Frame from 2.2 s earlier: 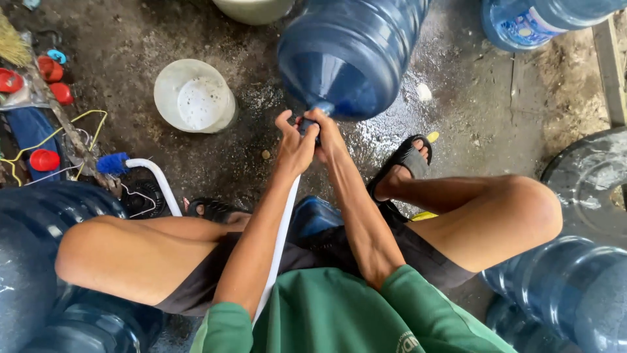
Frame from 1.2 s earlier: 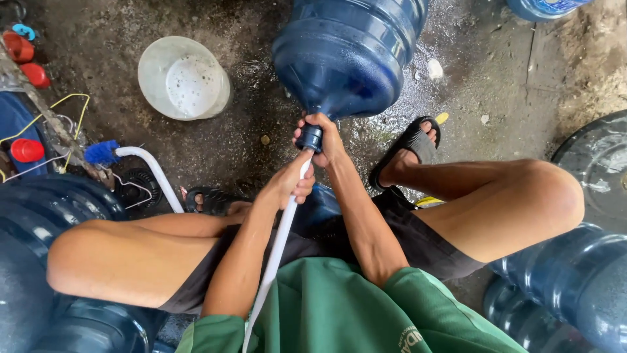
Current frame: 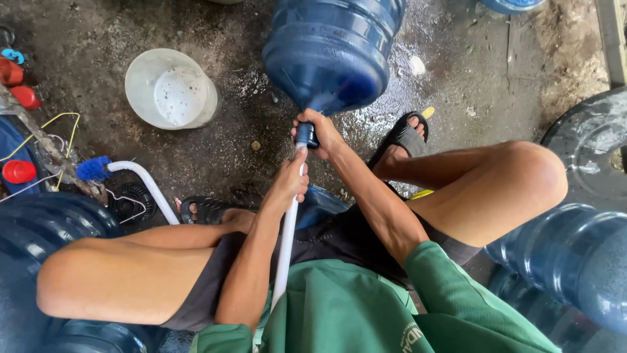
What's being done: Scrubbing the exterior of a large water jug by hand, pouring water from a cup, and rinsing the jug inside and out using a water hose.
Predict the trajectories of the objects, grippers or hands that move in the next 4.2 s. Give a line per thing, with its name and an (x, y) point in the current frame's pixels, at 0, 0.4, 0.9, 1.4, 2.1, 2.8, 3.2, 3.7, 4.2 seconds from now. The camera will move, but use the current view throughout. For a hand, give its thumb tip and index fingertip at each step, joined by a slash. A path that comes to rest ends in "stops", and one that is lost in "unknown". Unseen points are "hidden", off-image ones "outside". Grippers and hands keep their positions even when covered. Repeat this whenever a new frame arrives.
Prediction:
large blue water jug: (333, 47) (333, 43) (337, 38) (338, 28) (346, 20) (343, 16) (339, 17) (346, 8) (346, 16)
long white-handled brush with blue bristles: (293, 201) (291, 199) (291, 193) (298, 188) (296, 185) (294, 182) (299, 184) stops
left hand: (305, 148)/(305, 173) (301, 150)/(301, 175) (299, 141)/(298, 165) (314, 169)/(300, 168) (311, 164)/(298, 159) (310, 165)/(299, 160) (314, 170)/(309, 177) (305, 171)/(300, 184) (314, 175)/(307, 185)
right hand: (295, 117)/(296, 120) (291, 112)/(292, 118) (294, 113)/(294, 118) (291, 114)/(292, 121) (294, 116)/(296, 123) (294, 125)/(295, 129) (293, 130)/(295, 129) (292, 126)/(295, 127) (297, 125)/(299, 129)

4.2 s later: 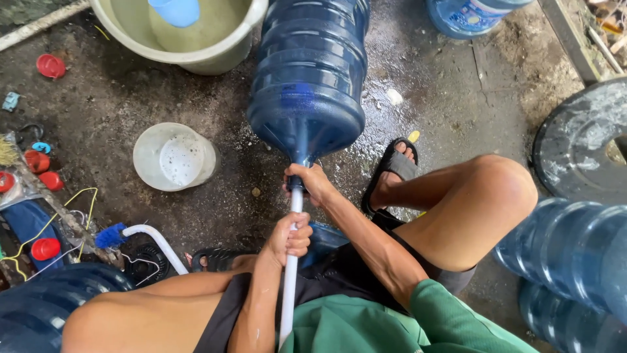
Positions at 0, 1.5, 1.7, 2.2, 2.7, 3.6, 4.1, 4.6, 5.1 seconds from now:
left hand: (305, 214)/(300, 225) (305, 224)/(297, 233) (306, 218)/(305, 225) (306, 223)/(297, 232) (311, 228)/(303, 240) (308, 221)/(299, 229) (303, 223)/(295, 231) (308, 208)/(300, 216) (306, 215)/(298, 222)

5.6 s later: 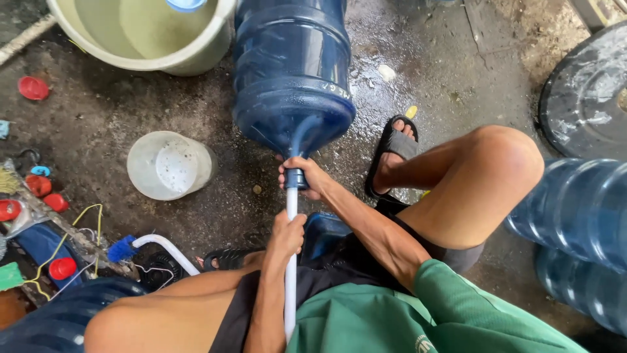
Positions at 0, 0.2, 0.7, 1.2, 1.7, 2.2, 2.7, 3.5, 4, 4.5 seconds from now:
left hand: (304, 215)/(301, 220) (307, 220)/(299, 228) (307, 221)/(302, 227) (304, 223)/(295, 231) (307, 199)/(301, 207) (302, 195)/(290, 208) (308, 207)/(298, 216) (314, 214)/(306, 221) (311, 222)/(301, 230) (311, 213)/(302, 220)
right hand: (283, 163)/(279, 167) (280, 164)/(280, 167) (280, 169)/(288, 168) (279, 167)/(291, 166) (275, 169)/(287, 169) (268, 166)/(285, 167) (278, 164)/(292, 163) (285, 162)/(285, 164) stops

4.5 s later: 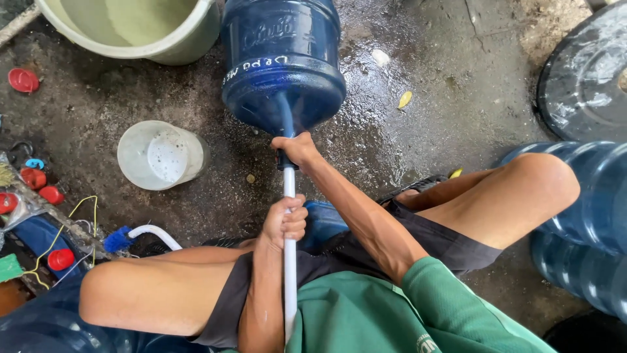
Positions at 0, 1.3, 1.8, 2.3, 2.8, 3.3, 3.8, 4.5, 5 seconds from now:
long white-handled brush with blue bristles: (290, 206) (291, 217) (287, 214) (284, 212) (283, 208) (290, 207) (286, 201) (287, 191) (291, 195)
left hand: (300, 200)/(291, 207) (307, 210)/(298, 218) (301, 214)/(294, 221) (297, 210)/(294, 215) (300, 209)/(291, 217) (299, 201)/(290, 209) (301, 192)/(293, 202) (301, 182)/(296, 188) (299, 189)/(290, 197)
right hand: (273, 148)/(278, 150) (272, 149)/(306, 140) (273, 146)/(274, 149) (268, 150)/(273, 153) (268, 148)/(272, 152) (272, 146)/(280, 150) stops

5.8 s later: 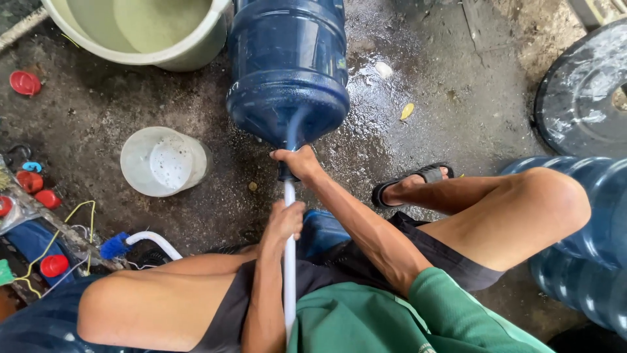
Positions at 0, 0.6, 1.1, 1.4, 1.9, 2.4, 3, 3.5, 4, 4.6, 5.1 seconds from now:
long white-handled brush with blue bristles: (290, 211) (295, 204) (286, 208) (278, 203) (281, 189) (281, 197) (282, 202) (285, 203) (283, 202) (280, 191) (281, 197)
left hand: (293, 200)/(294, 211) (308, 193)/(297, 204) (299, 208)/(298, 223) (294, 212)/(286, 224) (296, 197)/(290, 204) (295, 205)/(287, 211) (297, 214)/(286, 219) (300, 217)/(289, 223) (298, 219)/(290, 227) (296, 194)/(287, 202) (296, 204)/(289, 212)
right hand: (271, 158)/(283, 161) (274, 156)/(276, 156) (274, 159)/(276, 161) (267, 160)/(271, 163) stops

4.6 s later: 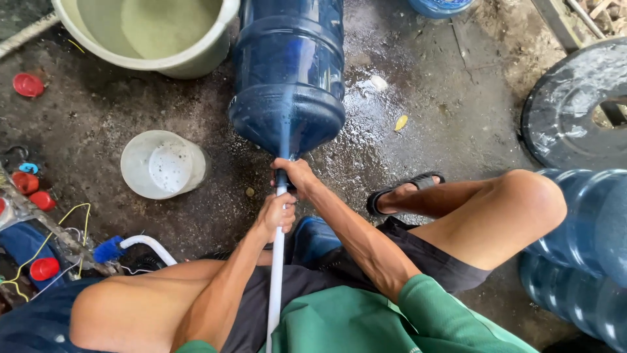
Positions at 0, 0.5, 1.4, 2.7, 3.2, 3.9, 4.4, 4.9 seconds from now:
left hand: (296, 199)/(287, 206) (296, 209)/(289, 216) (294, 191)/(287, 197) (285, 202)/(286, 209) (292, 214)/(283, 220) (293, 207)/(291, 213) (294, 214)/(289, 220) (294, 211)/(289, 215)
right hand: (268, 167)/(272, 172) (271, 168)/(274, 172) (260, 162)/(267, 169) (264, 164)/(268, 172) (268, 162)/(272, 171) (267, 157)/(291, 161) (266, 163)/(289, 162) (267, 159)/(269, 160)

